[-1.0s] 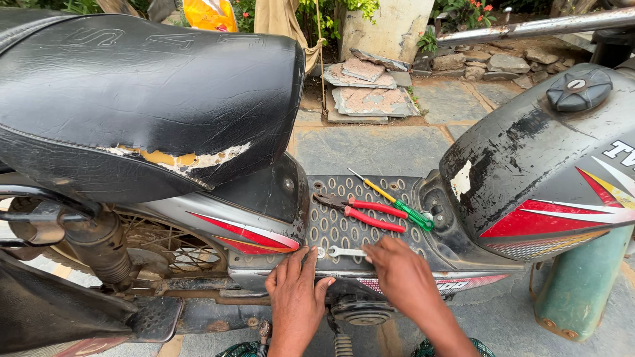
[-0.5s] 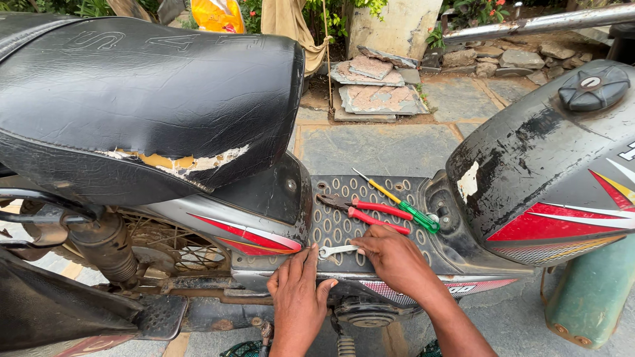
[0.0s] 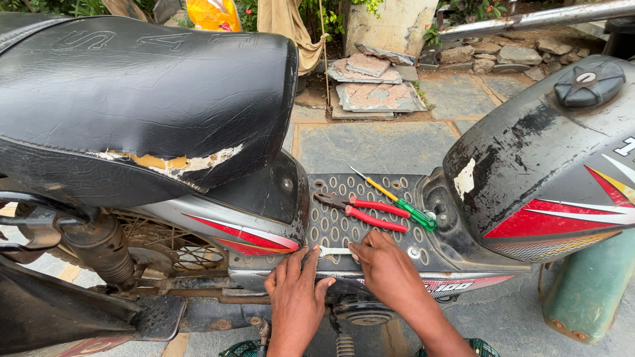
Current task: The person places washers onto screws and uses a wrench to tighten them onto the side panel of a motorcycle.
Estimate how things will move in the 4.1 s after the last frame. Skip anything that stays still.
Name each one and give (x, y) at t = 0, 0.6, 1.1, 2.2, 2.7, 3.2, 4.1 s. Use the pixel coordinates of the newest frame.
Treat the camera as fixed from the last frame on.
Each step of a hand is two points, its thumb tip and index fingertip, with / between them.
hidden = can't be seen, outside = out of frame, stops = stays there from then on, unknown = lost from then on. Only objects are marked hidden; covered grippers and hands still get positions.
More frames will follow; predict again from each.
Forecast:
small silver wrench: (338, 251) (335, 261) (341, 263) (436, 257) (431, 259) (428, 261) (417, 272)
left hand: (332, 282)/(313, 250) (329, 284)/(313, 248) (336, 287)/(313, 247) (423, 273)/(415, 242) (422, 273)/(417, 241) (422, 275)/(412, 241) (409, 279)/(416, 251)
right hand: (360, 256)/(350, 243) (353, 277)/(349, 260) (358, 282)/(357, 264) (459, 273)/(451, 256) (452, 279)/(443, 259) (443, 284)/(443, 260) (418, 294)/(424, 277)

